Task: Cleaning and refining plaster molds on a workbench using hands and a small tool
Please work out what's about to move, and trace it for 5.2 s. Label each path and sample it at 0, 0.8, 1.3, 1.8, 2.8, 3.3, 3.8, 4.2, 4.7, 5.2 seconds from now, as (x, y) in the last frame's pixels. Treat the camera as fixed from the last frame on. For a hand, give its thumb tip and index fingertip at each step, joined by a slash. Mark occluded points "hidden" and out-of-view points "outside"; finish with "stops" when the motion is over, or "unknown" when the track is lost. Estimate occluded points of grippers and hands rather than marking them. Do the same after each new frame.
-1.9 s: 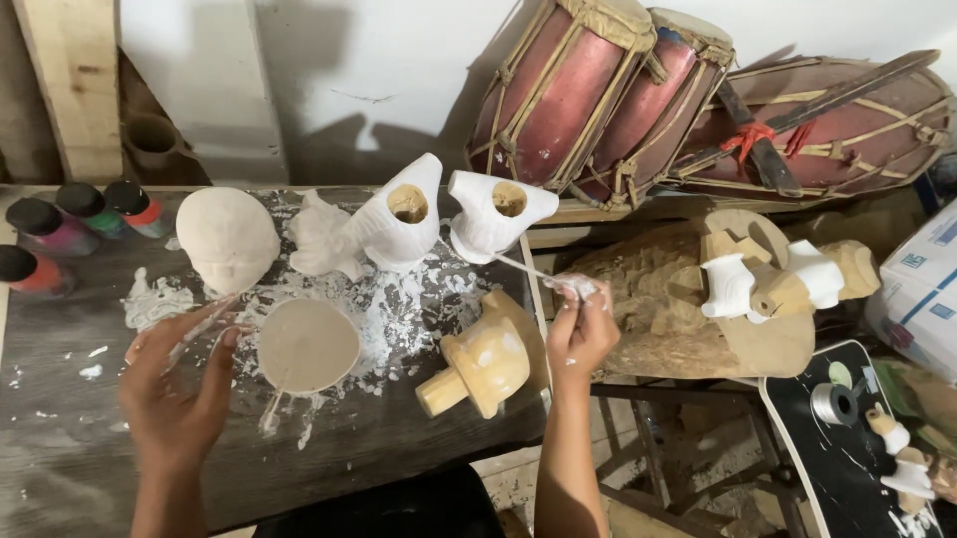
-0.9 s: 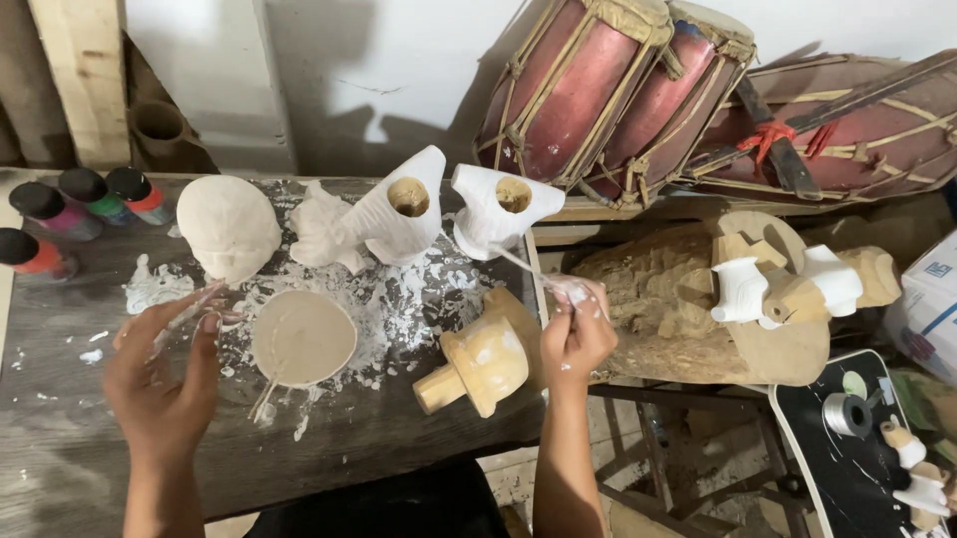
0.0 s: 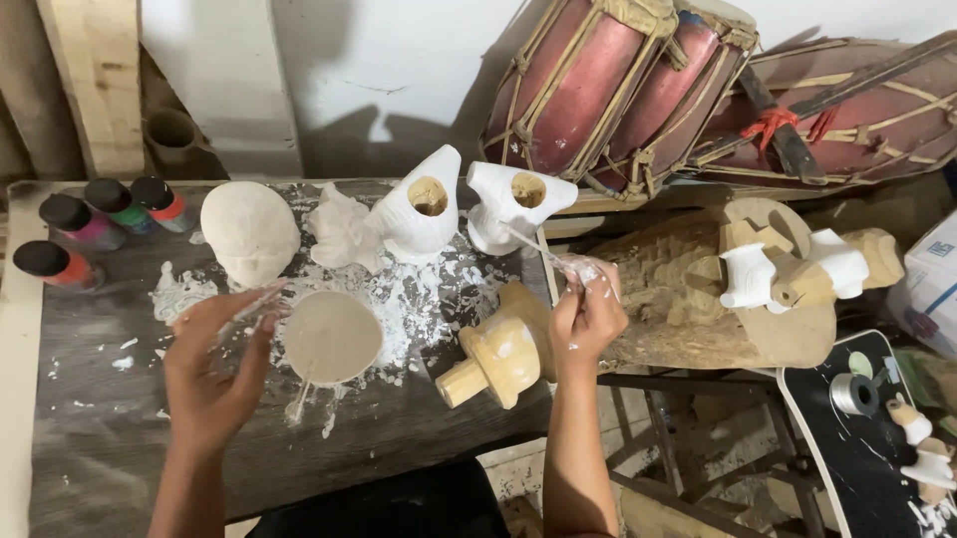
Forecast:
thin plaster-coated stick tool: (540, 250) (536, 266) (552, 256) (564, 258) (564, 263) (503, 293) (379, 335) (348, 339) stops
left hand: (271, 320)/(272, 294) (334, 304)/(350, 269) (341, 300)/(359, 274) (332, 306)/(354, 273) (330, 311)/(344, 281) (283, 327)/(259, 306) (240, 368)/(248, 361) (232, 359)/(220, 356) (235, 367)/(213, 377) (214, 353)/(226, 344)
right hand: (584, 280)/(567, 276) (572, 285)/(563, 295) (594, 271)/(579, 280) (608, 284)/(595, 290) (616, 283)/(602, 280) (582, 323)/(573, 312) (413, 354)/(406, 329) (433, 339)/(447, 327) (426, 358)/(420, 356) (429, 351)/(422, 338)

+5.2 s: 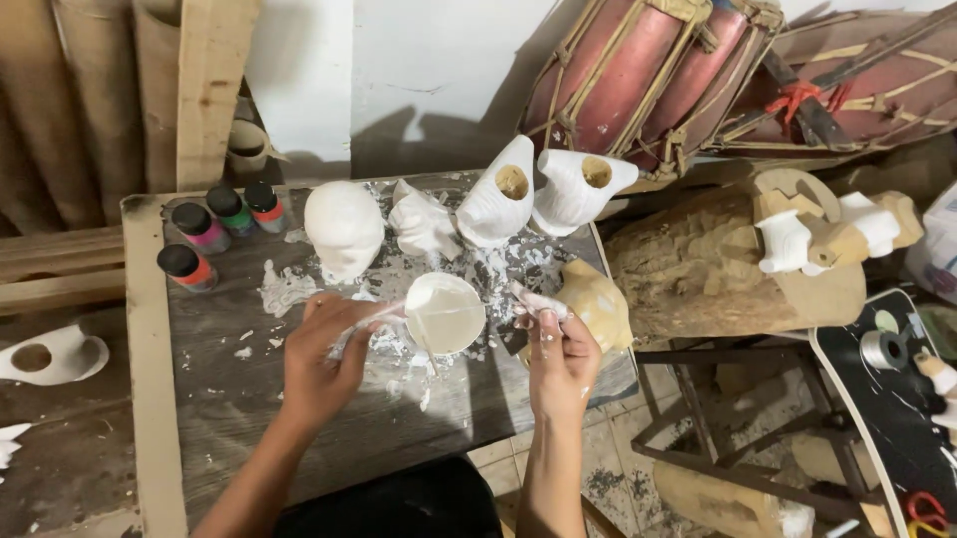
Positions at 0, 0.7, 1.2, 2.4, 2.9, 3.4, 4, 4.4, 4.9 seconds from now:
left hand: (375, 320)/(386, 311) (426, 317)/(418, 318) (438, 311)/(451, 297) (470, 329)/(477, 288) (458, 338)/(465, 305) (449, 332)/(455, 312) (441, 320)/(444, 304) (438, 312)/(441, 296) (442, 309)/(443, 292)
right hand: (545, 311)/(538, 300) (507, 308)/(521, 307) (515, 294)/(504, 292) (486, 309)/(483, 303) (483, 314)/(503, 308) (493, 303)/(505, 305) (514, 282)/(503, 289) (496, 290)/(512, 287) (527, 264)/(508, 258)

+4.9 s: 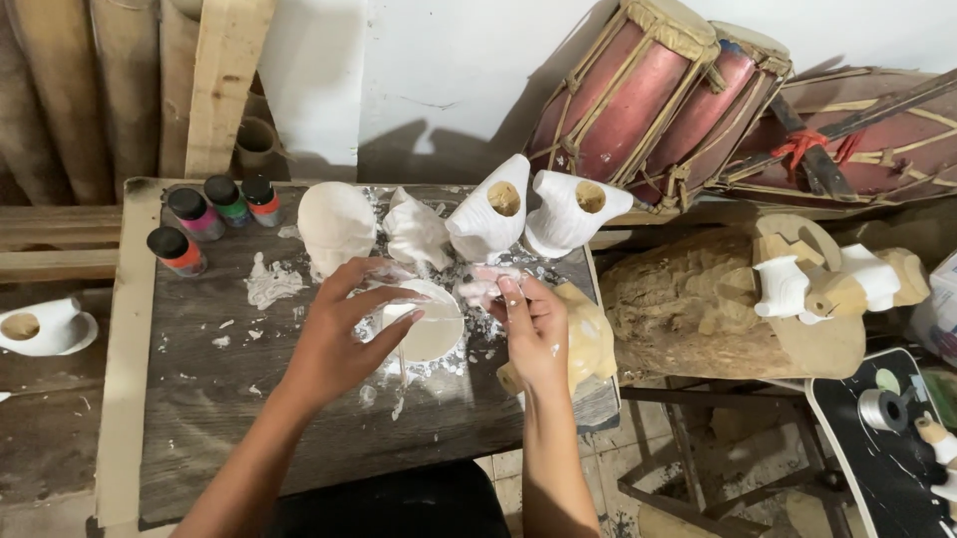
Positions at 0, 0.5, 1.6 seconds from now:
right hand: (506, 277)/(488, 269) (474, 296)/(491, 274) (617, 192)/(590, 198)

